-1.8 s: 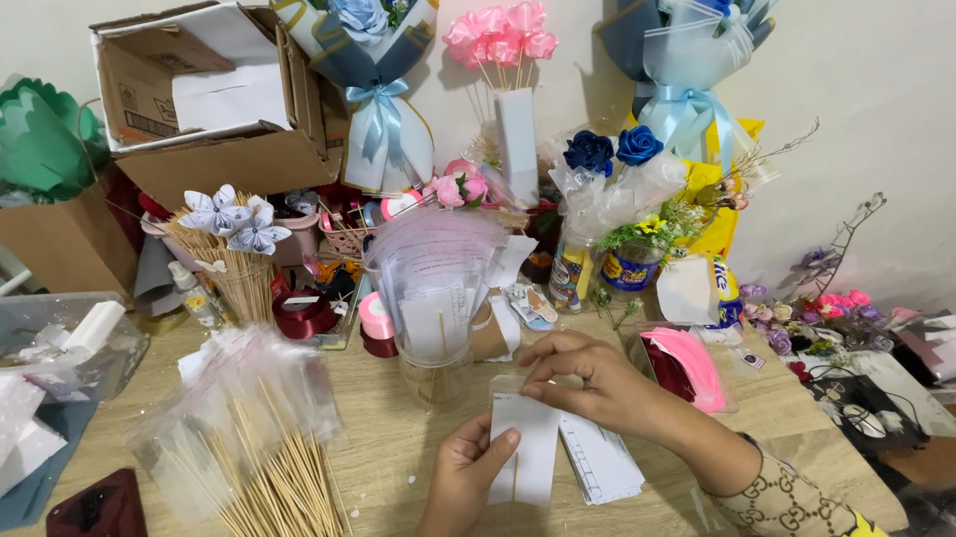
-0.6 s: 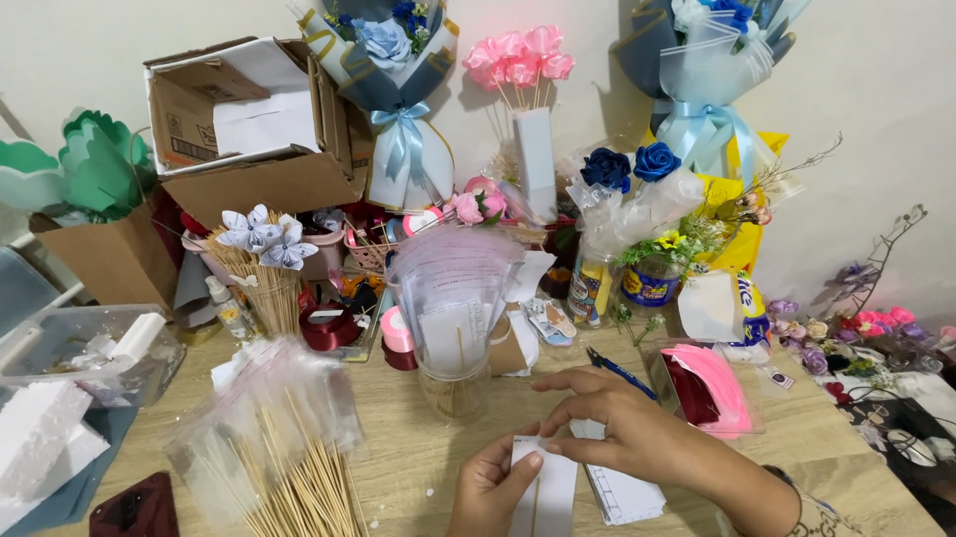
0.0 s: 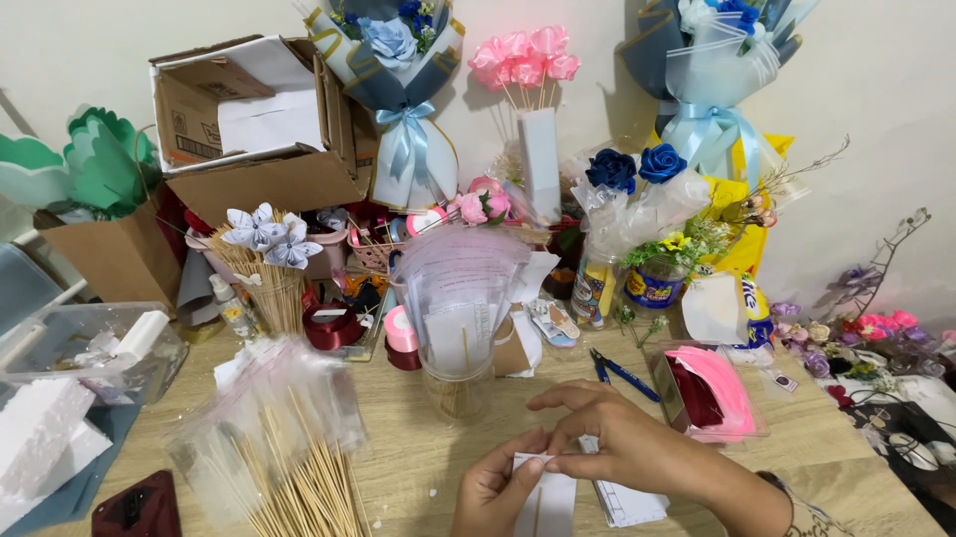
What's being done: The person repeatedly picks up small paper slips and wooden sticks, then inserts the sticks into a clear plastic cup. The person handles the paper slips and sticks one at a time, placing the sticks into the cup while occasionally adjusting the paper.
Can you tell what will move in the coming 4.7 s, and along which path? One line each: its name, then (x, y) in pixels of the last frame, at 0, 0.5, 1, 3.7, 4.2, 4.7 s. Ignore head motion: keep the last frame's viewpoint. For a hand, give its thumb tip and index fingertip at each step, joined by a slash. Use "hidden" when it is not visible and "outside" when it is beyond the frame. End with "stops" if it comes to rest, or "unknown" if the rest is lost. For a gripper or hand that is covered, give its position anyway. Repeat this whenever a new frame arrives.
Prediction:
paper slip in a clear sleeve on a wooden stick: (542, 501) (479, 391) (408, 267) (455, 327) stops
white printed paper slip: (629, 497) (629, 497) (629, 497) (629, 497) (631, 445) (632, 433)
wooden stick with a clear plastic sleeve: hidden hidden hidden hidden (217, 447) (217, 470)
right hand: (546, 466)/(556, 466) (599, 419)/(580, 374) (643, 446)/(624, 421) unknown

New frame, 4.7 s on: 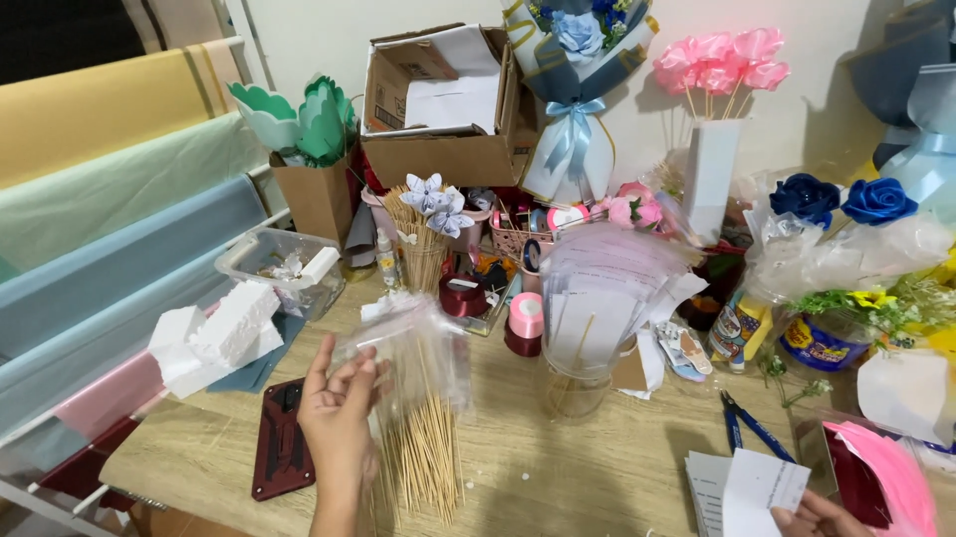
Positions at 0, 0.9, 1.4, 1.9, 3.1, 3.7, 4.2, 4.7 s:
white printed paper slip: (762, 497) (622, 503) (786, 448) (690, 464) (663, 523) (664, 529) (635, 497) (565, 269)
wooden stick with a clear plastic sleeve: (369, 391) (594, 425) (624, 489) (638, 501) (658, 528) (660, 531) (633, 502) (568, 278)
left hand: (370, 370)/(329, 338) (604, 432)/(594, 395) (634, 473)/(636, 449) (646, 488)/(651, 465) (663, 511)/(669, 485) (668, 536)/(664, 485) (621, 529)/(620, 512) (569, 306)/(563, 286)
right hand: (775, 519)/(784, 485) (638, 505)/(647, 516) (769, 455)/(760, 449) (713, 464)/(725, 469) (697, 496)/(684, 487) (694, 511)/(691, 513) (755, 483)/(743, 454) (791, 524)/(777, 500)

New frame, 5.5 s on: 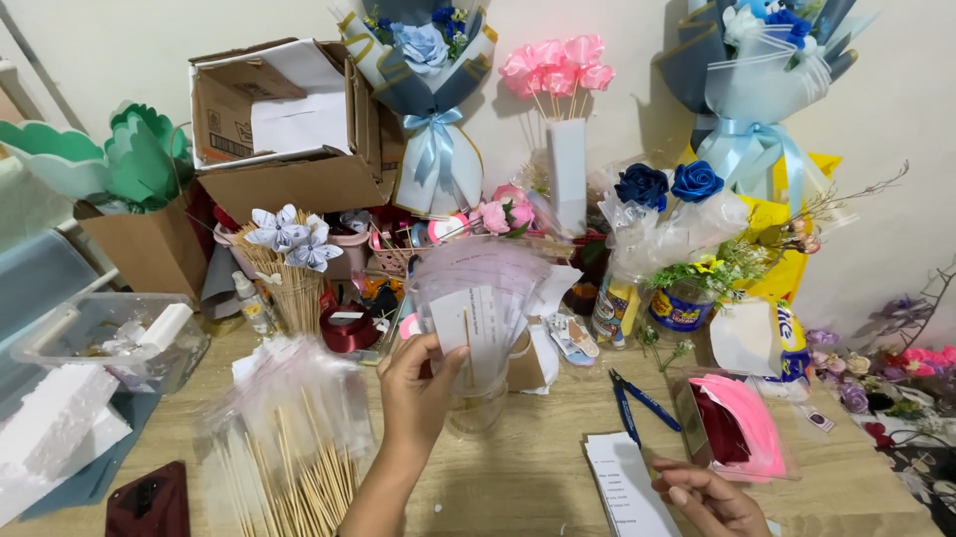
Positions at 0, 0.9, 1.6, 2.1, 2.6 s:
white printed paper slip: (468, 328) (463, 329) (450, 324) (445, 323) (460, 335)
wooden stick with a clear plastic sleeve: (468, 336) (466, 336) (452, 331) (443, 329) (458, 341)
left hand: (466, 349)/(463, 350) (469, 363)/(447, 347) (489, 366)/(463, 340) (485, 359)/(462, 334) (490, 385)/(481, 357)

